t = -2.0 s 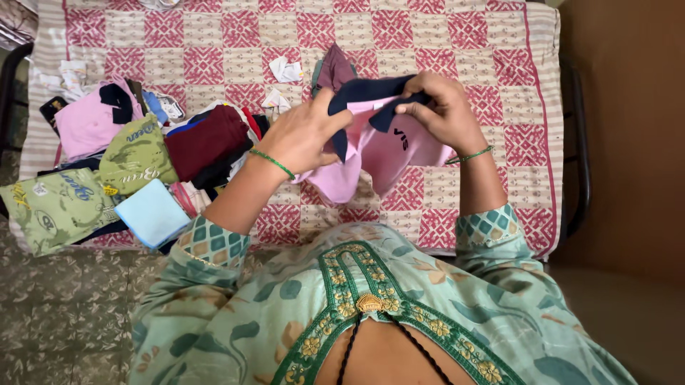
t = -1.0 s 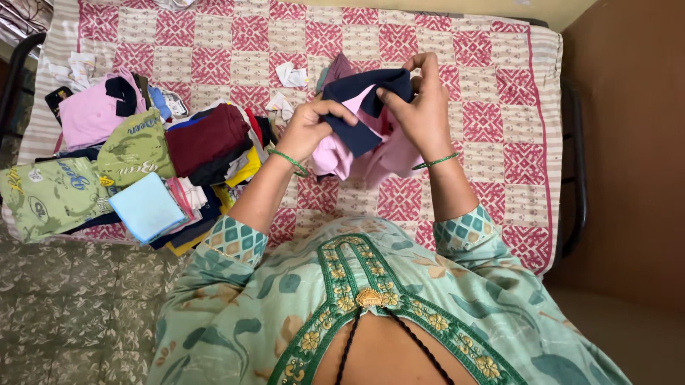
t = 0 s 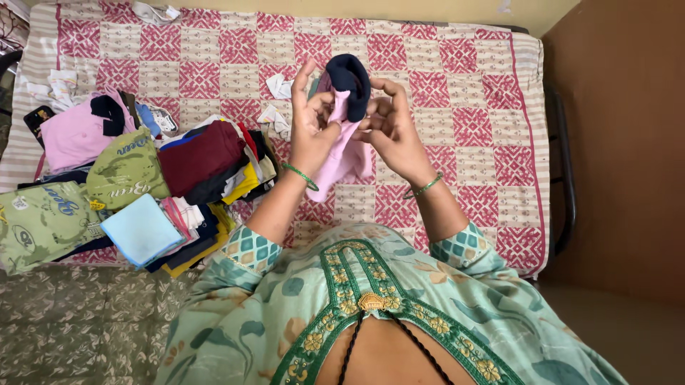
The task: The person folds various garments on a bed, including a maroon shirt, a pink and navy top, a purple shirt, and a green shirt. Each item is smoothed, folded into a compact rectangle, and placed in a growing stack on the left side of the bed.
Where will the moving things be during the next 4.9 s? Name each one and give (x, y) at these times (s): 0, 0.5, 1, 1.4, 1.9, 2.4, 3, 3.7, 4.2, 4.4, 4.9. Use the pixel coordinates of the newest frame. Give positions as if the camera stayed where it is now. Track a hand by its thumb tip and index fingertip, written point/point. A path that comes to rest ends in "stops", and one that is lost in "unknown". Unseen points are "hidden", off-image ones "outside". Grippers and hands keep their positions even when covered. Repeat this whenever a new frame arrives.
pink polo shirt with navy collar: (345, 126) (365, 155) (376, 146) (387, 139) (395, 139) (391, 132) (417, 136) (405, 168) (400, 152) (394, 136) (370, 107)
left hand: (339, 124)/(309, 67) (345, 143)/(349, 111) (322, 140)/(315, 125) (331, 140)/(330, 137) (351, 155)/(341, 120) (359, 158)/(363, 155) (296, 151)/(285, 148) (373, 178)/(393, 142) (335, 143)/(339, 120) (334, 129)/(334, 107) (310, 81)/(309, 75)
right hand: (368, 134)/(374, 82) (370, 146)/(373, 114) (406, 137)/(419, 90) (424, 132)/(430, 94) (399, 125)/(414, 93) (402, 120)/(427, 84) (447, 119)/(468, 96) (430, 174)/(435, 127) (442, 141)/(455, 106) (445, 133)/(460, 103) (434, 91)/(436, 81)

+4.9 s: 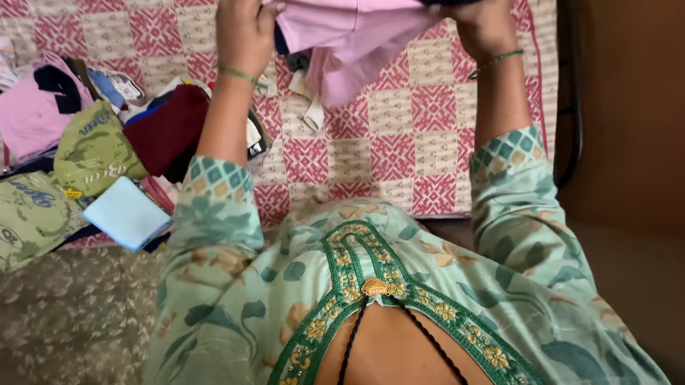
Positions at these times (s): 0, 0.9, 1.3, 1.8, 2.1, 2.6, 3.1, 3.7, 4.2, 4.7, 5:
pink polo shirt with navy collar: (353, 37) (337, 167) (335, 171) (341, 158) (345, 156) (339, 150) (339, 154) (225, 175) (178, 137) (157, 125) (170, 130)
left hand: (275, 5)/outside (317, 202)/(328, 193) (360, 220)/(355, 192) (350, 191)/(343, 181) (350, 201)/(348, 191) (332, 175)/(316, 157) (329, 175)/(327, 164) (196, 212)/(228, 170) (133, 174)/(143, 153) (96, 171)/(118, 153) (119, 166)/(137, 154)
right hand: (432, 12)/outside (384, 228)/(378, 214) (391, 221)/(384, 211) (349, 122)/(357, 112) (342, 147)/(344, 128) (344, 136)/(363, 123) (328, 169)/(345, 142) (241, 225)/(217, 218) (199, 140)/(201, 97) (170, 112)/(158, 69) (176, 115)/(184, 67)

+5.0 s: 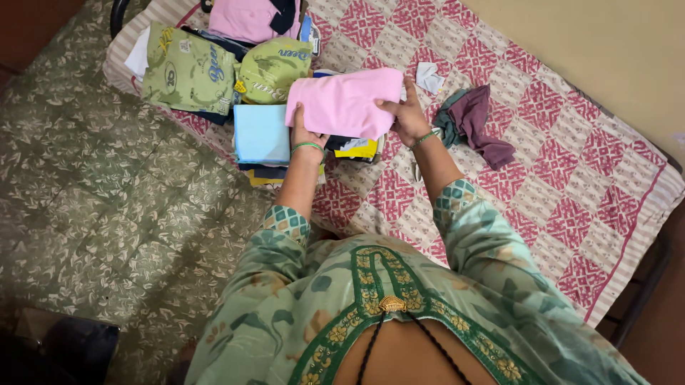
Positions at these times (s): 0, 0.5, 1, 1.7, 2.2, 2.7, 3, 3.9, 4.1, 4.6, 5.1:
pink polo shirt with navy collar: (345, 103) (344, 103) (348, 102) (351, 86) stops
purple T-shirt: (476, 124) (476, 124) (476, 124) (476, 124) (476, 124) (476, 124) (476, 124) (466, 131) (474, 147) (431, 172) (430, 175)
left hand: (298, 101)/(307, 100) (318, 114)/(297, 109) (364, 122)/(343, 86) (353, 123)/(325, 88) (366, 121)/(373, 89) (433, 165)/(455, 150) (451, 160)/(471, 146) (472, 151)/(473, 129) (473, 153)/(477, 143) (450, 145)/(448, 144) (413, 120)/(415, 122)
right hand: (379, 102)/(403, 75) (382, 105)/(411, 76) (370, 107)/(369, 71) (346, 114)/(360, 84) (363, 110)/(371, 82) (427, 152)/(431, 140) (455, 160)/(458, 145) (526, 129)/(529, 120) (539, 130)/(547, 116) (463, 163)/(466, 159) (484, 176)/(484, 165)

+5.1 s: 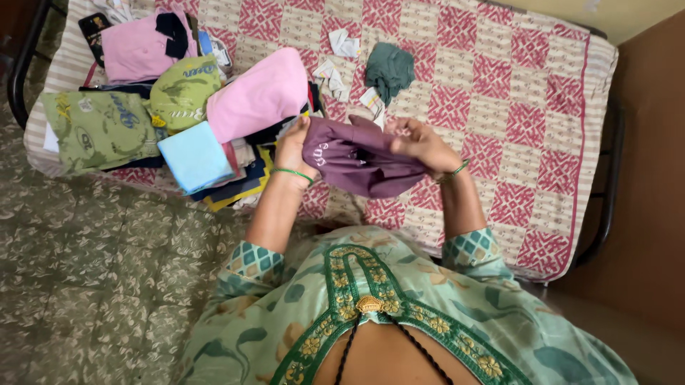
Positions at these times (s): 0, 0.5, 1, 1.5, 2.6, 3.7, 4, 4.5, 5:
purple T-shirt: (361, 158) (365, 174) (360, 128) (351, 141) (363, 171) (384, 130) (392, 145) (392, 142) (385, 157)
left hand: (307, 120)/(311, 120) (369, 176)/(378, 166) (357, 157)/(365, 151) (355, 132)/(365, 127) (369, 157)/(363, 148) (322, 122)/(297, 116) (386, 151)/(375, 129) (370, 140)/(370, 132) (354, 170)/(344, 156)
right hand: (394, 145)/(391, 134) (357, 144)/(351, 141) (336, 188)/(327, 165) (340, 220)/(333, 214) (362, 158)/(356, 149) (426, 129)/(406, 108) (403, 142)/(393, 135) (457, 84)/(473, 53) (406, 128)/(415, 126)

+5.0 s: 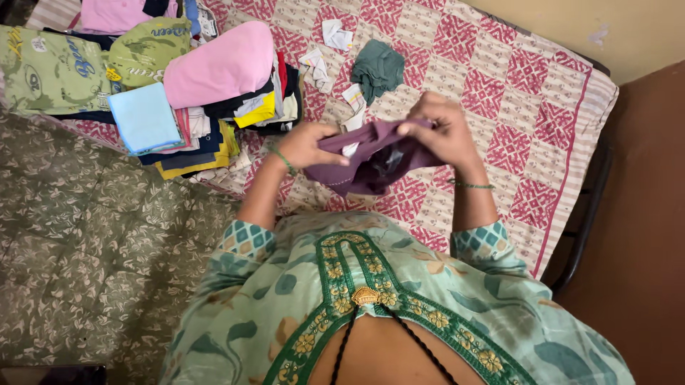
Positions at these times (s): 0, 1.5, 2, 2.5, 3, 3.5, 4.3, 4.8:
purple T-shirt: (375, 157) (381, 149) (374, 149) (371, 145) (374, 150) (373, 160) (366, 145) (361, 153)
left hand: (343, 163)/(335, 148) (361, 132)/(356, 122) (352, 124)/(344, 113) (326, 119)/(328, 120) (347, 134)/(343, 121) (358, 129)/(356, 119) (343, 113)/(335, 115) (330, 108)/(329, 111)
right hand: (401, 129)/(410, 129) (388, 126)/(378, 123) (396, 119)/(392, 122) (388, 119)/(388, 126) (380, 129)/(374, 133) (373, 137)/(369, 141) (370, 138)/(383, 141) (390, 119)/(376, 130)

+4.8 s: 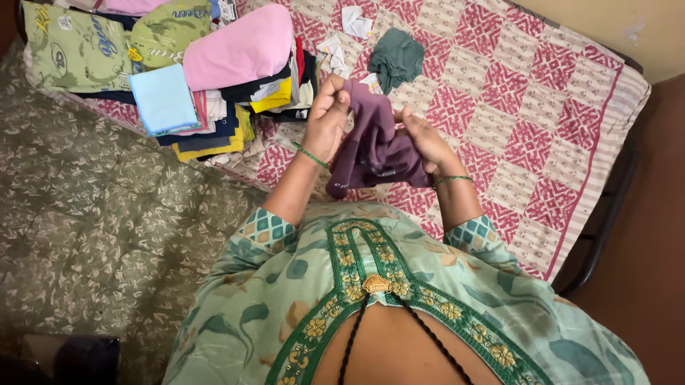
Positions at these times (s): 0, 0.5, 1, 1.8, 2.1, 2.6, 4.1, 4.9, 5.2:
purple T-shirt: (375, 141) (361, 125) (366, 128) (405, 146) (399, 148) (411, 150) (401, 126) (373, 174) (370, 184)
left hand: (345, 92)/(344, 95) (324, 84)/(324, 87) (335, 91)/(330, 93) (390, 142)/(381, 85) (356, 109)/(354, 109) (352, 141)/(356, 120) (333, 96)/(334, 87) (312, 201)/(321, 202) (312, 215)/(317, 212)
right hand: (406, 107)/(390, 118) (389, 131)/(386, 124) (382, 136)/(377, 124) (400, 133)/(406, 128) (428, 136)/(429, 124) (455, 139)/(456, 138) (470, 122)/(470, 118) (417, 218)/(416, 216) (406, 250)/(405, 242)

